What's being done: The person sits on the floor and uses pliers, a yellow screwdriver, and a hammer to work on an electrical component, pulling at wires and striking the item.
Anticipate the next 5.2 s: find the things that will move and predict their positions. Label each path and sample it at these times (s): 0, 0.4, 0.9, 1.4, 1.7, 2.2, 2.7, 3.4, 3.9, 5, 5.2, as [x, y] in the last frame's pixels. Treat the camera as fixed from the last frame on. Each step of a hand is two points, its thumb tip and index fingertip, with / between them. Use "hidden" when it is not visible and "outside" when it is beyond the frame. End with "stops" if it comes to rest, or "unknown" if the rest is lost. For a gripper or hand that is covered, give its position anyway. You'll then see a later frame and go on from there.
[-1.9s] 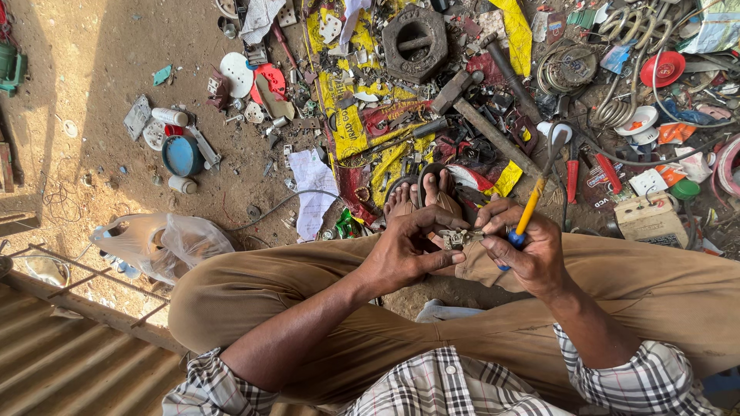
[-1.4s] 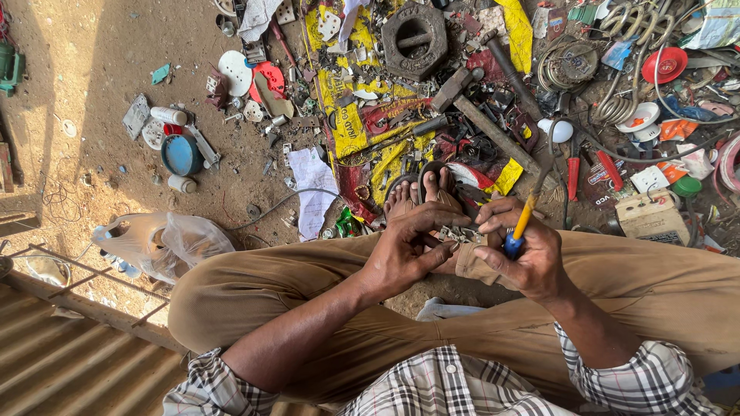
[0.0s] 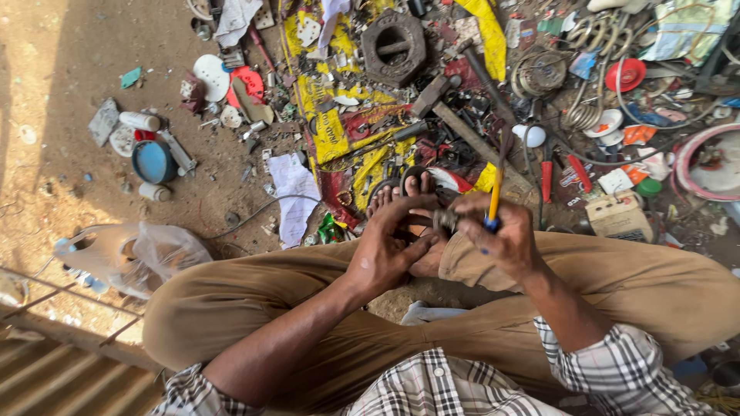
yellow screwdriver with blue handle: [495, 196] [599, 57] [575, 58] [581, 59] [584, 56] [589, 63] [600, 71] [589, 64] [485, 122] [477, 187] [463, 192]
small dark electrical component with metal contacts: [437, 221] [396, 219] [397, 222] [397, 222] [398, 223] [398, 220] [398, 221] [396, 221] [395, 211] [417, 201] [383, 186]
left hand: [434, 239]/[432, 204] [423, 231]/[423, 200] [427, 229]/[427, 197] [427, 229]/[426, 199] [427, 228]/[426, 199] [428, 226]/[427, 196] [427, 226]/[425, 196] [425, 227]/[423, 197] [427, 211]/[419, 178] [405, 215]/[404, 188] [378, 197]/[392, 171]
right hand: [470, 216]/[469, 202] [564, 72]/[577, 61] [552, 76]/[570, 61] [547, 76]/[572, 59] [546, 75]/[570, 60] [558, 72]/[571, 64] [568, 70]/[577, 66] [553, 76]/[570, 63] [462, 158]/[475, 136] [457, 216]/[457, 188] [466, 217]/[459, 185]

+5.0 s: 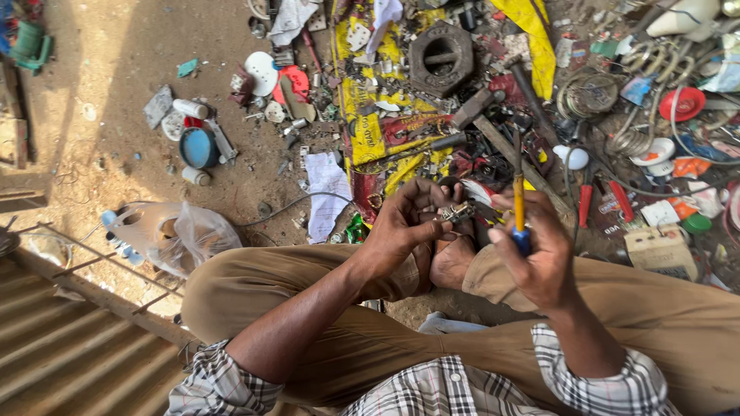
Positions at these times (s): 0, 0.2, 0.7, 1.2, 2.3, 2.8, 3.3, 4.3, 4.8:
yellow screwdriver with blue handle: [519, 206] [503, 209] [489, 261] [503, 280] [504, 277] [507, 279] [515, 293] [511, 289] [516, 303]
small dark electrical component with metal contacts: [456, 214] [424, 195] [401, 221] [431, 240] [427, 244] [426, 244] [435, 259] [432, 264] [439, 269]
left hand: [443, 226]/[445, 199] [418, 205]/[435, 181] [394, 193]/[413, 215] [434, 215]/[434, 237] [423, 216]/[435, 222] [418, 226]/[432, 212] [434, 244]/[441, 252] [428, 239]/[432, 264] [433, 249]/[437, 271]
right hand: [495, 233]/[499, 205] [503, 235]/[500, 202] [500, 287]/[494, 264] [531, 315]/[522, 283] [529, 306]/[521, 276] [538, 312]/[529, 280] [542, 328]/[527, 284] [568, 326]/[530, 288] [550, 330]/[527, 294]

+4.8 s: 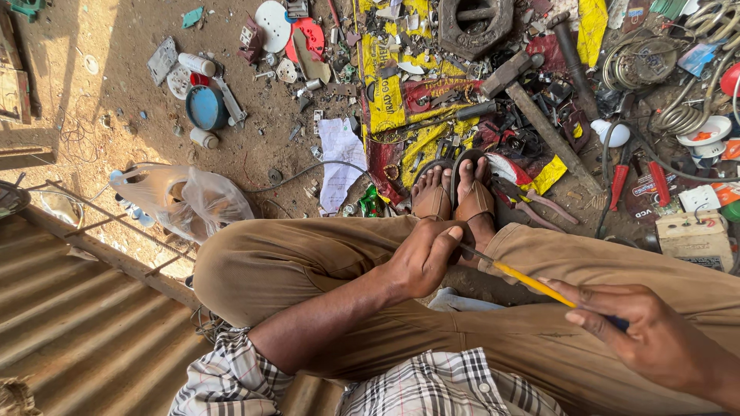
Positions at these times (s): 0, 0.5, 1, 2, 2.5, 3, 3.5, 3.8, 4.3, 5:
yellow screwdriver with blue handle: [539, 287] [542, 278] [537, 275] [548, 254] [563, 270] [556, 272] [557, 263] [563, 278] [566, 263] [567, 265]
left hand: [457, 228]/[459, 250] [445, 221]/[467, 240] [451, 226]/[469, 252] [449, 214]/[476, 251] [456, 231]/[480, 240] [457, 238]/[473, 234] [449, 219]/[482, 235] [453, 230]/[482, 244] [449, 221]/[486, 243] [448, 218]/[488, 238]
right hand: [573, 317]/[551, 278] [583, 322]/[557, 277] [586, 321]/[557, 273] [628, 288]/[576, 254] [607, 301]/[585, 266] [611, 310]/[578, 267] [613, 304]/[585, 262] [605, 306]/[577, 276] [618, 293]/[590, 255] [619, 300]/[608, 257]

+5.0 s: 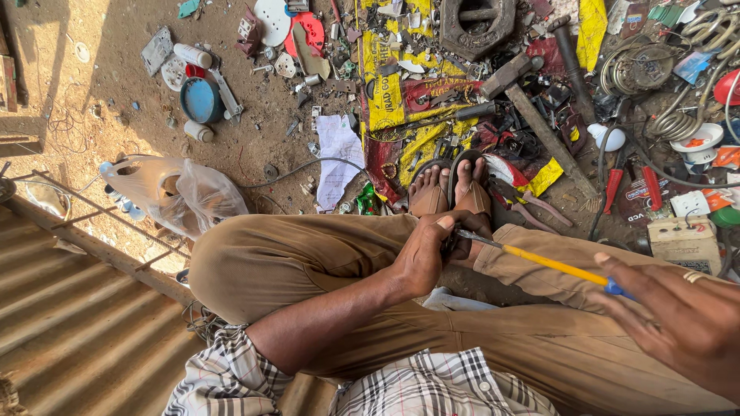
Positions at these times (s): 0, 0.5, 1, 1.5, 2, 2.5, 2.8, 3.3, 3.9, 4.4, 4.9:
yellow screwdriver with blue handle: [562, 267] [566, 264] [568, 270] [583, 239] [515, 191] [561, 142] [646, 115] [521, 205] [560, 195] [567, 205] [555, 216]
small dark electrical component with metal contacts: [454, 240] [454, 239] [456, 239] [449, 229] [475, 213] [451, 206] [453, 201] [475, 216] [483, 216] stops
left hand: [447, 218]/[486, 238] [448, 216]/[488, 238] [448, 214]/[490, 237] [443, 199]/[495, 226] [468, 237]/[472, 191] [472, 210]/[470, 201] [448, 190]/[478, 188] [470, 208]/[486, 199] [492, 236]/[500, 197] [486, 234]/[487, 201] [484, 227]/[484, 207]
right hand: [612, 302]/[603, 260] [619, 293]/[614, 263] [610, 301]/[605, 273] [614, 277]/[615, 253] [492, 199]/[473, 191] [529, 151]/[522, 138] [592, 124]/[594, 102] [491, 223]/[493, 194] [506, 219]/[507, 210] [503, 230]/[513, 214] [505, 221]/[512, 211]

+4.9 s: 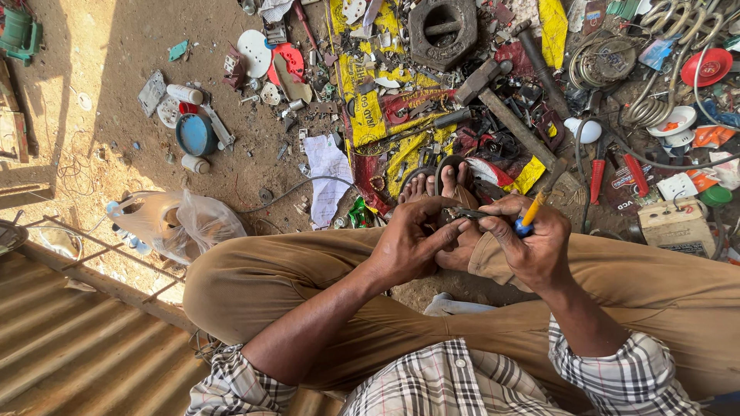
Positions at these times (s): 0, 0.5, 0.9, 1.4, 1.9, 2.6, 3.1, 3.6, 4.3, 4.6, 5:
yellow screwdriver with blue handle: [532, 210] [510, 192] [486, 168] [488, 182] stops
small dark electrical component with metal contacts: [462, 215] [455, 205] [422, 138] [427, 53] [427, 53] [383, 60] [377, 77] [400, 67] [436, 52] stops
hammer with wooden handle: [508, 118] [508, 118] [508, 118] [495, 108] [482, 82] [476, 63] [510, 104] [509, 112] stops
left hand: [463, 228]/[463, 209] [452, 215]/[449, 192] [428, 140]/[430, 125] [442, 62]/[434, 43] [445, 68]/[433, 48] [400, 70]/[395, 51] [390, 83]/[384, 67] [408, 82]/[401, 76] [442, 56]/[440, 36] [448, 69]/[436, 51] [449, 66]/[435, 36]
right hand: [484, 221]/[491, 210] [479, 211]/[484, 198] [499, 178]/[508, 164] [501, 128]/[528, 114] [497, 111]/[511, 123] [489, 89]/[503, 100] [516, 125]/[534, 131] [522, 143]/[536, 124] [520, 141]/[537, 119] [519, 142]/[536, 121] [515, 133]/[533, 122]

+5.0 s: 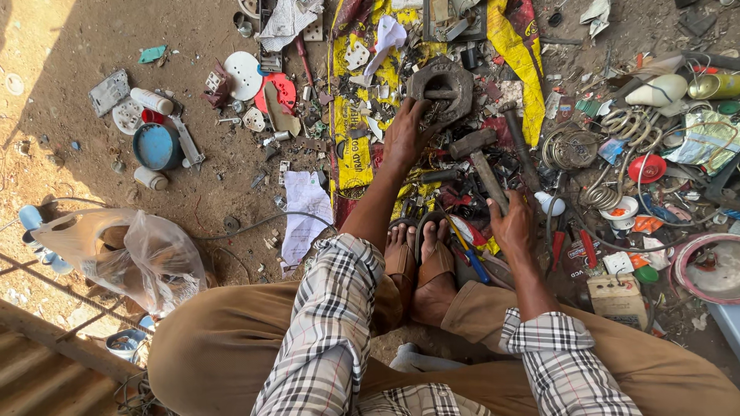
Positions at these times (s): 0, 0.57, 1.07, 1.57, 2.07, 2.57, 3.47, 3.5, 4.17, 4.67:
yellow screwdriver with blue handle: [461, 240] [461, 240] [461, 240] [461, 240] [461, 240] [461, 240] [513, 240] [519, 247] [510, 257] [521, 258]
small dark electrical component with metal contacts: [431, 117] [426, 117] [426, 117] [426, 117] [402, 127] [404, 135] [459, 277] [461, 280] [469, 292] [472, 298]
hammer with wooden handle: [488, 179] [483, 149] [475, 157] [460, 152] [513, 182] [490, 183] [497, 191] stops
left hand: [438, 128]/[429, 100] [370, 123]/[362, 106] [368, 124]/[372, 113] [372, 125]/[380, 118] [412, 130]/[406, 115] [413, 126]/[411, 118] [435, 260]/[428, 253] [437, 265]/[431, 258] [455, 304]/[456, 273] [470, 320]/[467, 275]
right hand: [489, 198]/[504, 190] [480, 179]/[489, 185] [477, 181]/[485, 189] [464, 175]/[472, 182] [511, 201]/[526, 204] [492, 218]/[507, 201] [495, 277]/[496, 259] [492, 284]/[494, 263] [475, 290]/[479, 277] [478, 303]/[481, 276]

